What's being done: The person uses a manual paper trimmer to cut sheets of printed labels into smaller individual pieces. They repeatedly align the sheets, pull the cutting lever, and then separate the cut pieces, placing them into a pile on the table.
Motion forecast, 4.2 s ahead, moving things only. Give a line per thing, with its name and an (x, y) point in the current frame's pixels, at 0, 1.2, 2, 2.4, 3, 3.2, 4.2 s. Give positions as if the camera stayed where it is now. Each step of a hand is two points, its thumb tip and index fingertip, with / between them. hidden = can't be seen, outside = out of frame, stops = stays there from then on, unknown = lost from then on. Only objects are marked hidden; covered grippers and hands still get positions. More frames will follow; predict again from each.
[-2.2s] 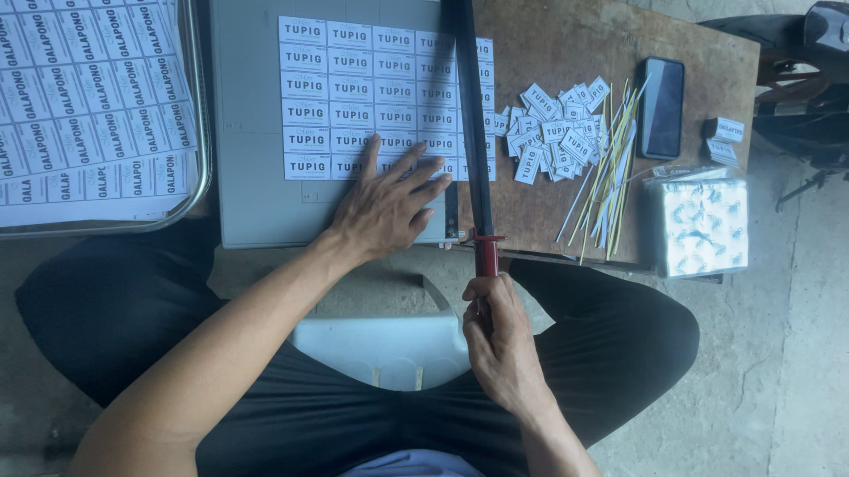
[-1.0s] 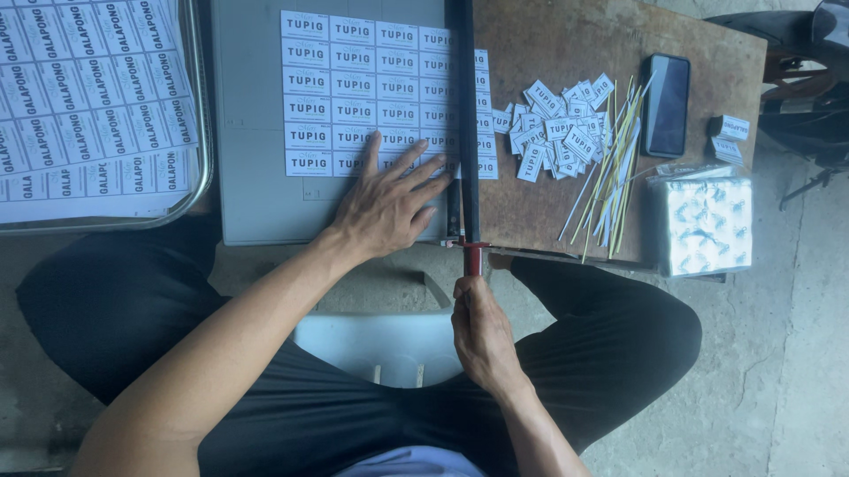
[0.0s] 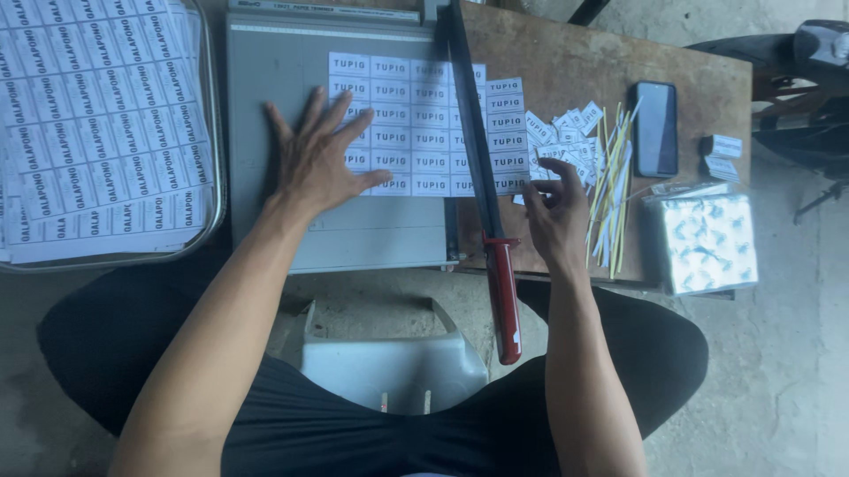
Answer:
sheet of TUPIG labels: (427, 129) (432, 116) (434, 116) (433, 115) (433, 116) (434, 117) (462, 113)
left hand: (390, 183)/(368, 116) (402, 172)/(381, 106) (405, 175)/(381, 104) (404, 176)/(381, 105) (403, 175)/(381, 105) (403, 175)/(381, 104) (407, 171)/(388, 101)
right hand: (525, 184)/(541, 158) (472, 324)/(475, 309) (472, 327)/(475, 309) (477, 330)/(476, 313) (463, 326)/(463, 314) (465, 326)/(463, 313) (539, 162)/(549, 146)

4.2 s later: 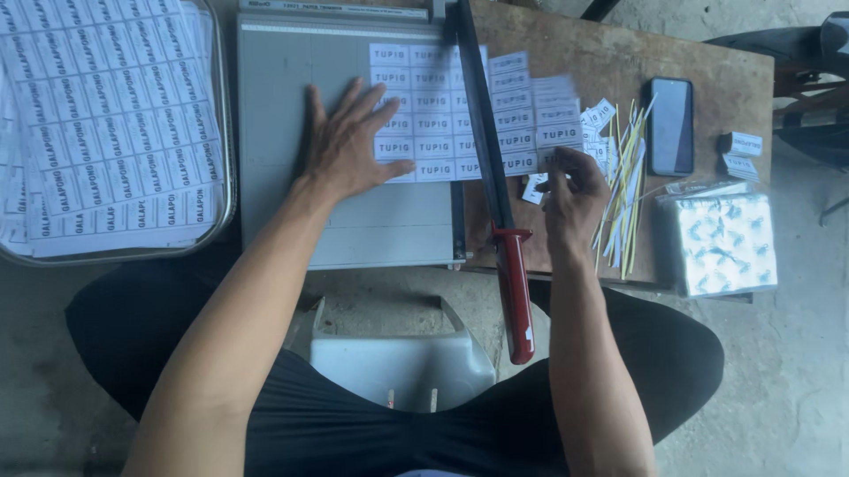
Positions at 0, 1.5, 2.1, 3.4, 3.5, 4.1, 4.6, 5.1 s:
trimmer blade lever with red handle: (495, 186) (489, 194) (489, 193) (477, 192) (477, 192) (495, 186) stops
sheet of TUPIG labels: (467, 114) (471, 110) (472, 110) (472, 111) (473, 111) (476, 113) (519, 113) (512, 116)
left hand: (412, 173)/(393, 103) (429, 179)/(407, 100) (430, 177)/(406, 100) (424, 172)/(408, 98) (425, 173)/(409, 98) (419, 164)/(404, 94) (449, 169)/(441, 101) (451, 171)/(444, 101)
right hand: (546, 163)/(556, 147) (482, 336)/(487, 305) (484, 336)/(487, 304) (471, 330)/(470, 313) (470, 330)/(468, 311) (518, 194)/(546, 163) (560, 187)/(593, 159) (481, 333)/(489, 301)

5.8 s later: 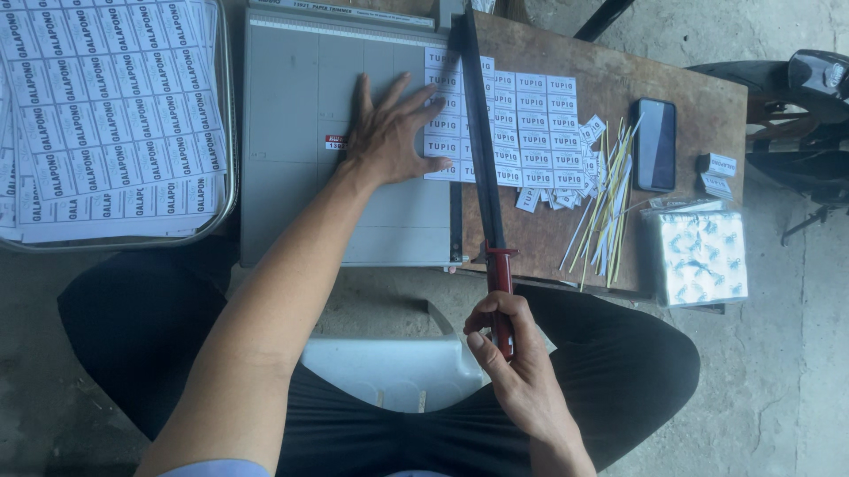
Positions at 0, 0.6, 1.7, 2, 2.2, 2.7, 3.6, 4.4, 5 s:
trimmer blade lever with red handle: (488, 192) (486, 194) (475, 196) (473, 196) (473, 196) (472, 196) (510, 190) (466, 188) (492, 203)
sheet of TUPIG labels: (503, 122) (502, 123) (504, 120) (502, 122) (503, 120) (501, 122) (491, 122) (378, 168) (413, 144)
left hand: (447, 176)/(439, 106) (451, 182)/(442, 94) (446, 176)/(436, 98) (445, 175)/(435, 99) (446, 174)/(436, 98) (446, 174)/(436, 97) (488, 174)/(482, 157) (330, 162)/(324, 134) (388, 189)/(367, 126)
right hand: (471, 335)/(478, 311) (474, 328)/(475, 315) (469, 333)/(465, 317) (466, 333)/(464, 317) (465, 330)/(462, 317) (463, 326)/(461, 317) (549, 334)/(506, 278) (494, 256)/(509, 228) (553, 320)/(533, 252)

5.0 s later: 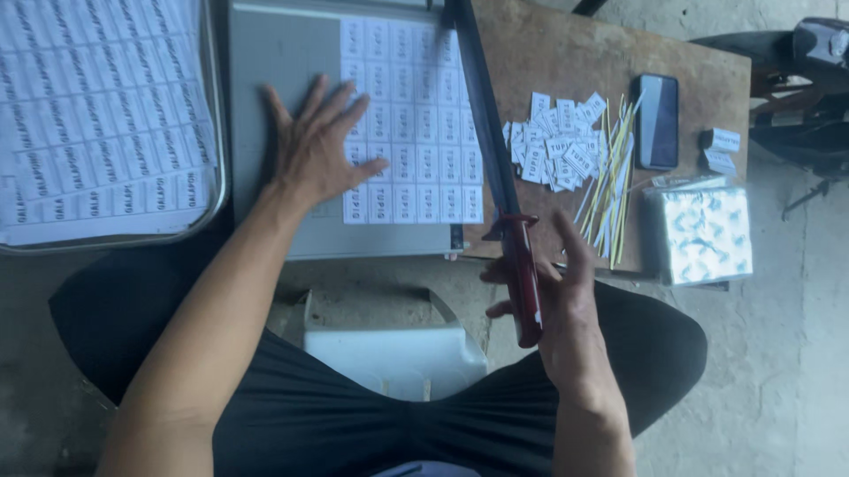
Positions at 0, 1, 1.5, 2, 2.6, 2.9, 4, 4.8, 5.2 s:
trimmer blade lever with red handle: (500, 179) (487, 176) (476, 175) (478, 174) (458, 178) (485, 189) stops
sheet of TUPIG labels: (410, 122) (404, 113) (405, 122) (406, 122) (392, 120) (400, 126) stops
small bunch of cut TUPIG labels: hidden hidden hidden hidden hidden hidden (495, 132) (515, 124) (503, 131)
left hand: (386, 171)/(362, 104) (381, 164)/(355, 97) (385, 174)/(355, 98) (389, 175)/(358, 98) (385, 177)/(357, 96) (385, 158)/(355, 100) (373, 148)/(350, 92) stops
right hand: (567, 301)/(543, 230) (487, 308)/(489, 283) (485, 303)/(486, 272) (487, 302)/(486, 272) (447, 306)/(449, 285) (543, 267)/(531, 235) (477, 142)/(483, 135) (487, 138)/(503, 103) (468, 58)/(471, 40)

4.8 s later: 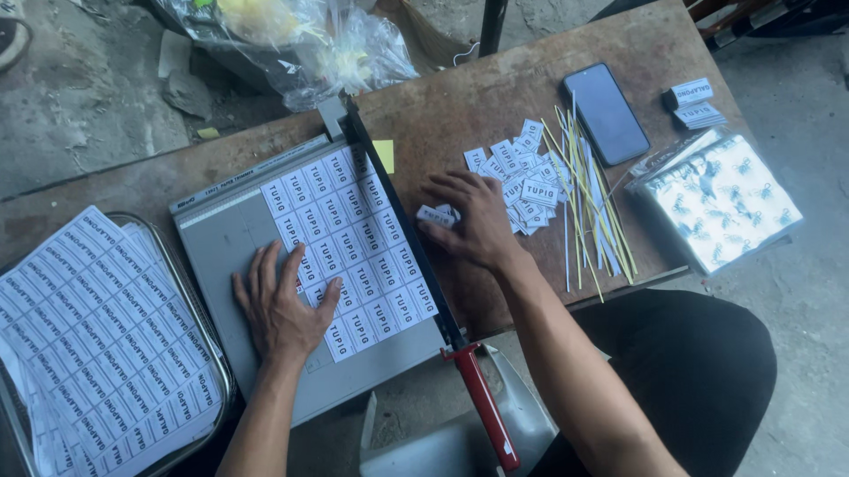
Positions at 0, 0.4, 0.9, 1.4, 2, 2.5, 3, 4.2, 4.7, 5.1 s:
trimmer blade lever with red handle: (435, 291) (435, 291) (435, 291) (415, 283) (407, 305) (403, 310) (399, 313) (381, 325) (375, 332) (406, 313)
sheet of TUPIG labels: (349, 250) (349, 250) (349, 250) (349, 241) (352, 232) (352, 232) (350, 232) (359, 241) (361, 243) (359, 248)
cut label with yellow backing: (382, 156) (392, 144) (482, 180) hidden hidden hidden hidden hidden hidden hidden
left hand: (338, 284)/(301, 248) (339, 284)/(300, 247) (343, 287)/(307, 245) (350, 295)/(307, 244) (356, 287)/(312, 234) (356, 283)/(311, 234) (357, 284)/(311, 234) (364, 294)/(312, 235) stops
right hand: (430, 226)/(429, 190) (391, 153)/(388, 137) (472, 187)/(472, 163) (487, 418)/(481, 324) (449, 437)/(441, 397) (461, 439)/(445, 403) (463, 433)/(447, 404) (467, 426)/(448, 395) (468, 432)/(449, 398) (477, 418)/(461, 401)

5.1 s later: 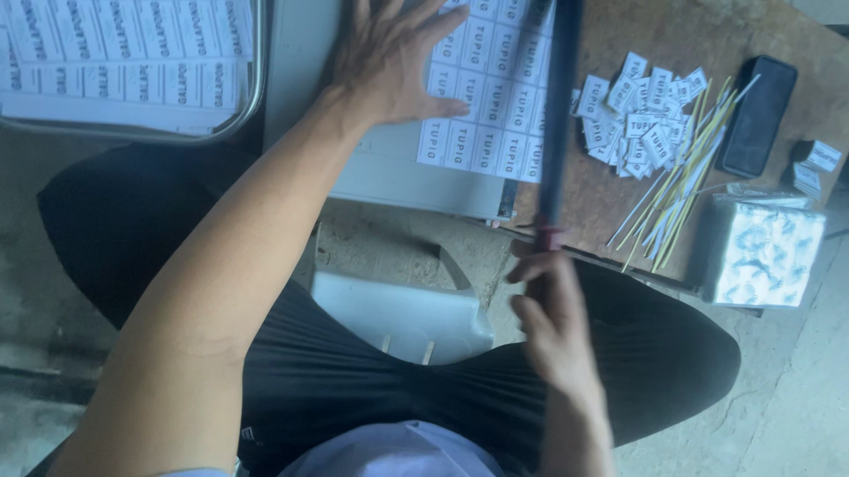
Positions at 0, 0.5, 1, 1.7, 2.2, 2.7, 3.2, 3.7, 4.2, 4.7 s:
trimmer blade lever with red handle: (554, 159) (582, 151) (589, 133) (589, 133) (589, 133) (589, 133) (599, 134) (589, 130) (583, 135) (567, 137)
sheet of TUPIG labels: (494, 66) (485, 73) (479, 52) (479, 52) (479, 52) (479, 52) (489, 58) (499, 53) stops
small bunch of cut TUPIG labels: hidden (550, 124) (542, 94) (605, 100) (632, 97) (625, 93) (640, 101) hidden hidden hidden
left hand: (460, 121)/(459, 13) (463, 103)/(458, 25) (459, 84)/(447, 9) (457, 83)/(450, 18) (449, 74)/(447, 13) (449, 87)/(448, 12) (462, 116)/(463, 22) (470, 111)/(472, 14) (470, 112)/(470, 14) (471, 120)/(470, 17)
right hand: (518, 300)/(524, 277) (594, 237)/(608, 211) (532, 140)/(547, 146) (592, 100)/(633, 69) outside (561, 131)/(577, 85) (589, 277)/(572, 220) (538, 298)/(547, 269) (532, 302)/(537, 275) (517, 295)/(528, 273)

